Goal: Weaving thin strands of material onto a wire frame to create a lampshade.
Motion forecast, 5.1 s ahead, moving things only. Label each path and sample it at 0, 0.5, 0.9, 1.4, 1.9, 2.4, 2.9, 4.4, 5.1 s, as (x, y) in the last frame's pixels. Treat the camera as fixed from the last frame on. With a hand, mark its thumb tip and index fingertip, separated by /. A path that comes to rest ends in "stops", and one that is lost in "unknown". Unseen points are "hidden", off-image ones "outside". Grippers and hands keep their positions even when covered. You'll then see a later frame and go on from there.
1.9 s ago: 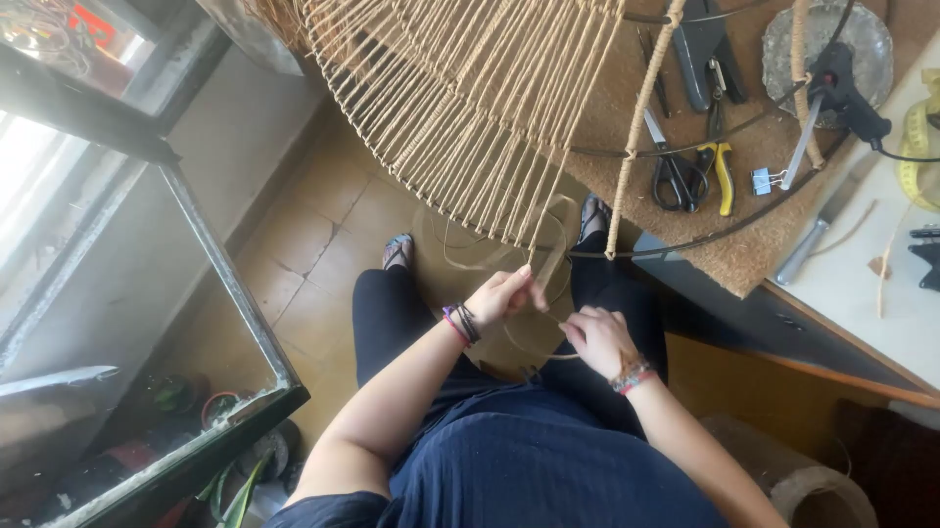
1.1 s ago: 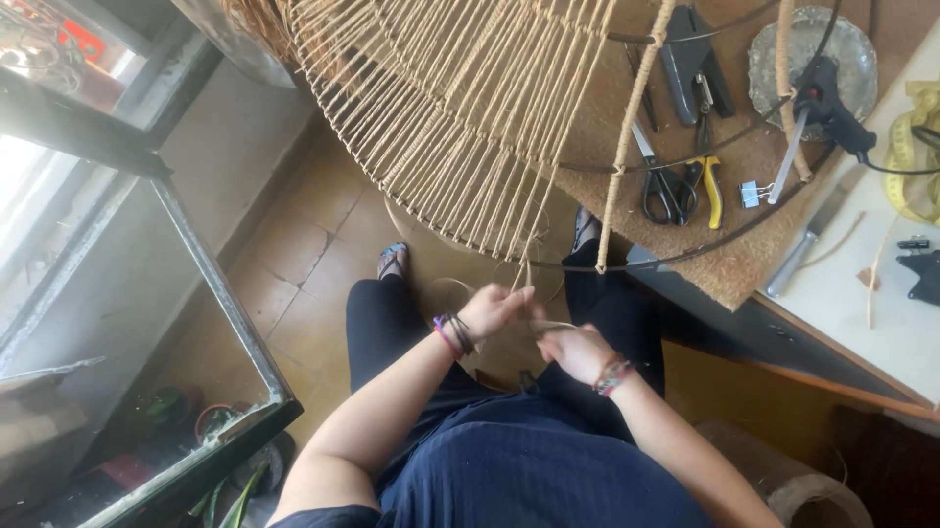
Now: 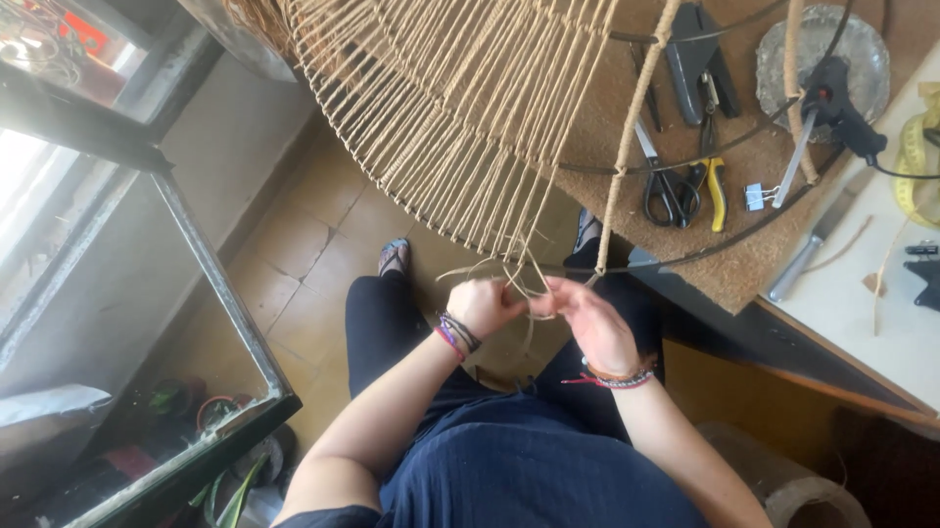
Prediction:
long tan weaving strand: (535, 285) (533, 315) (547, 287) (553, 313) (526, 303) (534, 290) (553, 314) (524, 277) (534, 313)
left hand: (527, 305)/(503, 306) (538, 296)/(525, 313) (533, 293)/(530, 332) (533, 308)/(507, 314) (536, 303)/(515, 311) (526, 298)/(517, 333) (525, 307)/(499, 311) (536, 247)/(527, 245) (565, 157)/(559, 165)
right hand: (582, 299)/(547, 281) (537, 335)/(543, 352) (556, 354)/(555, 364) (566, 319)/(542, 292) (535, 326)/(528, 319) (551, 344)/(548, 341) (568, 314)/(545, 281) (541, 218)/(527, 217) (554, 158)/(541, 151)

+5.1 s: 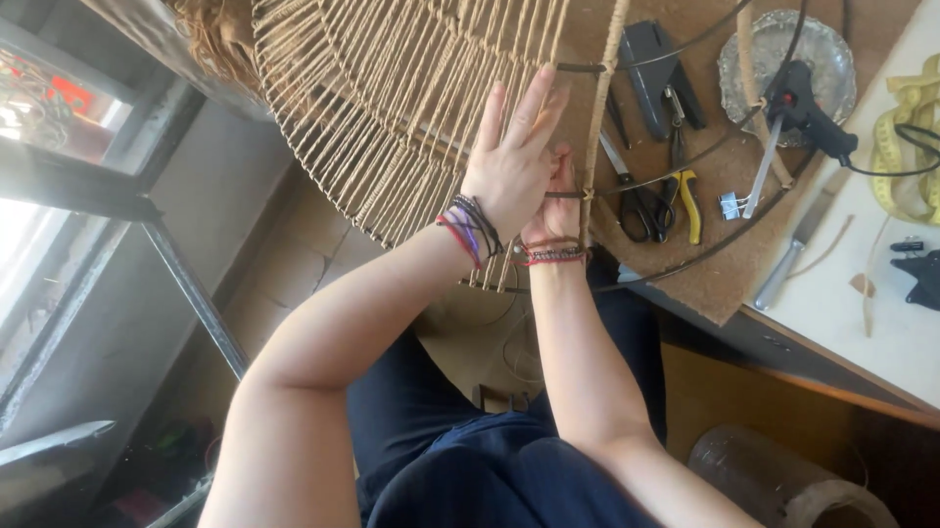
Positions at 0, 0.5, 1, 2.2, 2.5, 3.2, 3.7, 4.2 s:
long tan weaving strand: (523, 330) (542, 288) (525, 333) (542, 314) (513, 334) (529, 345) (539, 328) (539, 331)
left hand: (540, 172)/(535, 180) (526, 315)/(518, 317) (504, 317)/(504, 301) (528, 322)/(509, 319) (520, 308)/(535, 331) (518, 326)/(509, 313) (517, 310)/(530, 329) (519, 331)/(507, 319)
right hand: (529, 173)/(517, 166) (559, 296)/(549, 270) (537, 364)/(539, 371) (590, 244)/(557, 238) (527, 385)/(544, 395) (573, 316)/(539, 323) (537, 371)/(549, 380) (558, 308)/(525, 298)

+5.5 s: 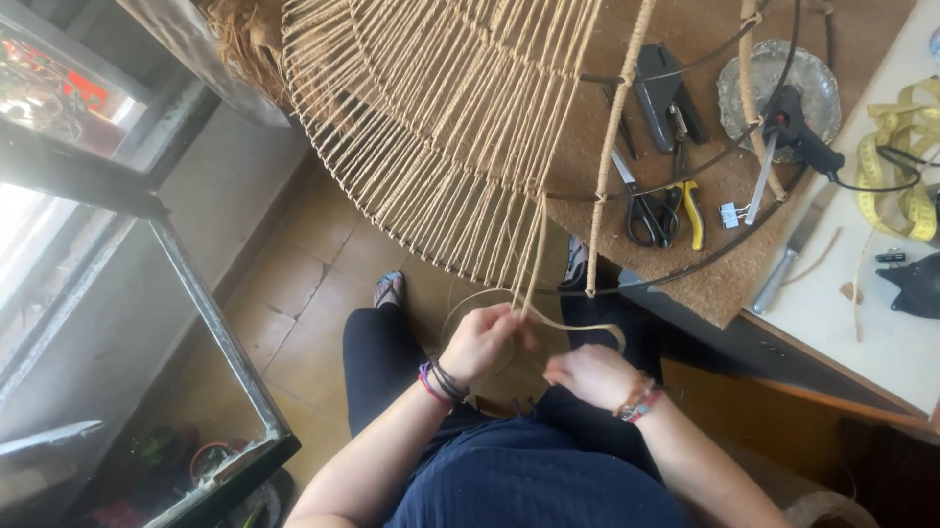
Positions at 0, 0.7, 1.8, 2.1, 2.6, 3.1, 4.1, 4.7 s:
long tan weaving strand: (546, 321) (539, 326) (468, 315) (482, 310) (614, 258) (603, 275) (560, 307) (540, 310)
left hand: (528, 314)/(533, 335) (527, 325)/(521, 311) (584, 284)/(535, 230) (585, 254)/(544, 211) (580, 85)/(595, 75) (590, 29)/outside (538, 273)/(566, 276) (548, 296)/(539, 294)
right hand: (546, 374)/(554, 380) (556, 346)/(544, 350) (613, 158)/(599, 147) (534, 205)/(533, 208) (603, 38)/(591, 29) (592, 95)/(589, 83) (542, 379)/(562, 389) (571, 334)/(552, 302)

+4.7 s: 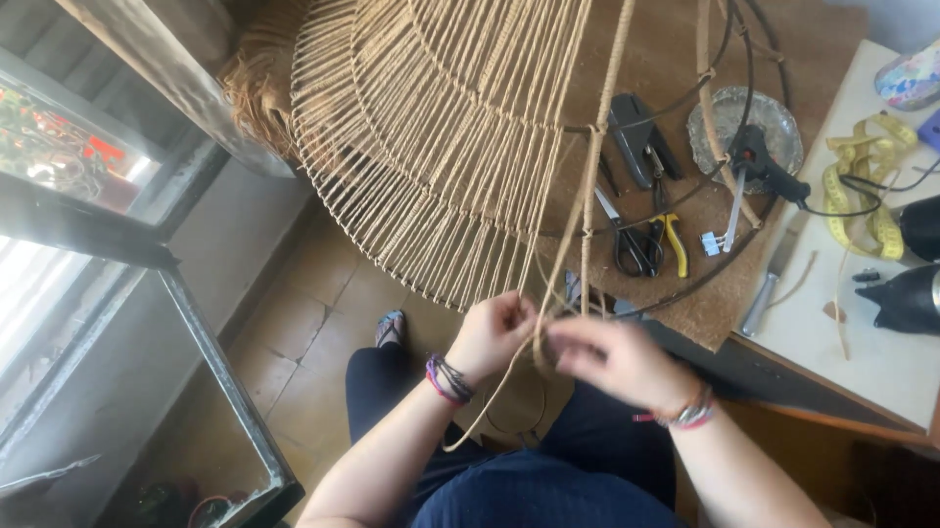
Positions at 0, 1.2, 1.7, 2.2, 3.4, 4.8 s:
long tan weaving strand: (535, 334) (548, 379) (564, 340) (529, 339) (547, 340) (555, 303)
left hand: (541, 320)/(533, 319) (511, 293)/(523, 338) (553, 306)/(547, 315) (541, 299)/(548, 329) (536, 301)/(529, 336) (538, 306)/(530, 339)
right hand: (564, 355)/(545, 326) (529, 343)/(526, 355) (585, 298)/(575, 308) (544, 364)/(540, 376) (552, 290)/(548, 315) (539, 347)/(532, 349)

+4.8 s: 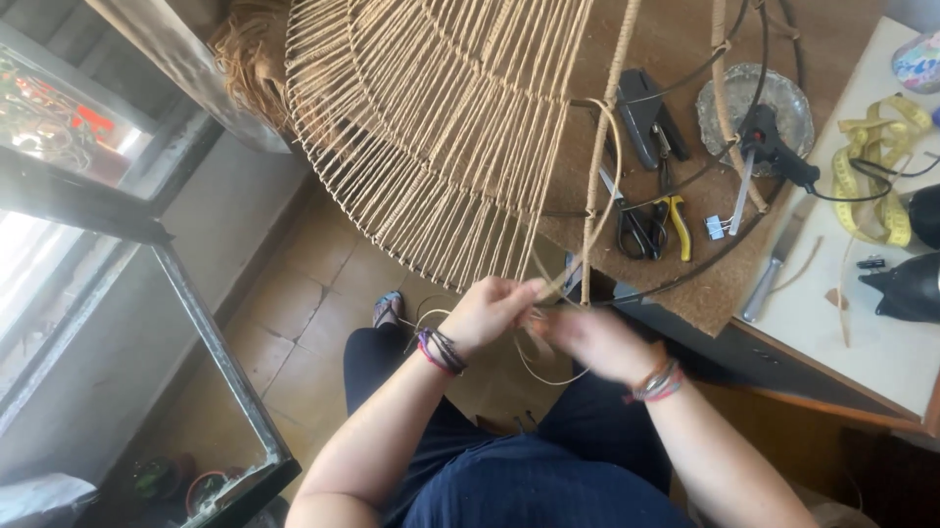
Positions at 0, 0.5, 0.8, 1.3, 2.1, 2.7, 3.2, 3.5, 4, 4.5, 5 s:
long tan weaving strand: (555, 285) (580, 301) (571, 289) (593, 320) (565, 274) (532, 239) (545, 235) (549, 294) (564, 323) (579, 371) (561, 337)
left hand: (538, 287)/(528, 321) (540, 292)/(516, 312) (542, 291)/(527, 318) (543, 297)/(514, 303) (514, 286)/(527, 247) (530, 277)/(532, 242) (576, 259)/(566, 231) (565, 317)/(566, 277) (526, 309)/(553, 294) (524, 311)/(541, 317) (535, 338)/(513, 347)
right hand: (538, 329)/(530, 331) (601, 278)/(568, 259) (554, 320)/(538, 301) (658, 243)/(616, 230) (566, 359)/(556, 345) (534, 218)/(543, 211) (555, 215)/(552, 179) (563, 192)/(572, 192) (537, 377)/(521, 392) (661, 248)/(634, 265) (632, 263)/(588, 249)

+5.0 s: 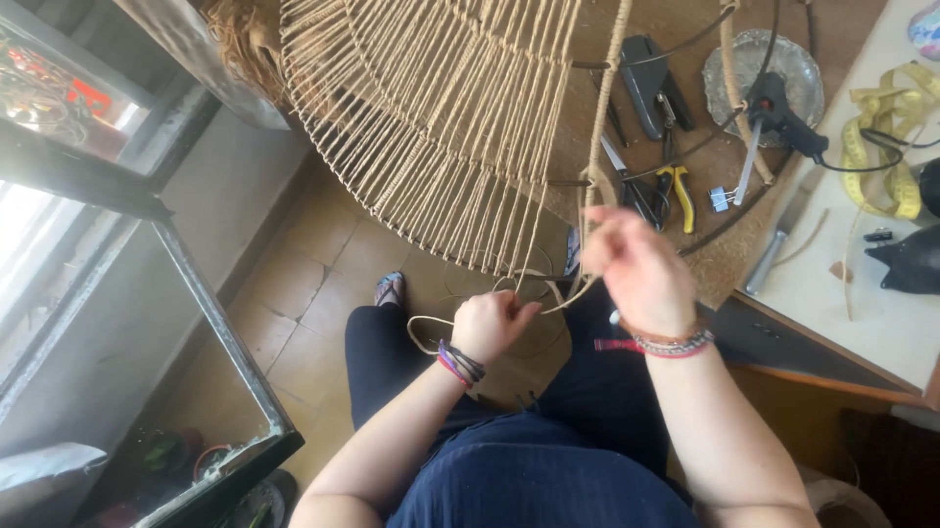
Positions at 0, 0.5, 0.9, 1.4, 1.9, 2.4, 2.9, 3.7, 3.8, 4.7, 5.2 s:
long tan weaving strand: (561, 305) (562, 299) (561, 309) (552, 298) (545, 296) (545, 291) (558, 289) (552, 301) (555, 295) (562, 290) (560, 254)
left hand: (536, 308)/(514, 318) (541, 305)/(516, 320) (546, 311)/(530, 325) (541, 303)/(527, 334) (546, 308)/(535, 338) (538, 306)/(533, 334) (547, 307)/(539, 334) (543, 301)/(538, 328) (538, 297)/(534, 339) (530, 298)/(548, 301) (523, 299)/(527, 285)
right hand: (634, 226)/(589, 213) (615, 242)/(595, 230) (568, 231)/(530, 228) (553, 274)/(533, 267) (555, 315)/(541, 313) (561, 325)/(536, 318) (555, 314)/(532, 308) (577, 331)/(559, 348) (551, 339)/(547, 346) (567, 329)/(557, 352) (608, 270)/(602, 273)

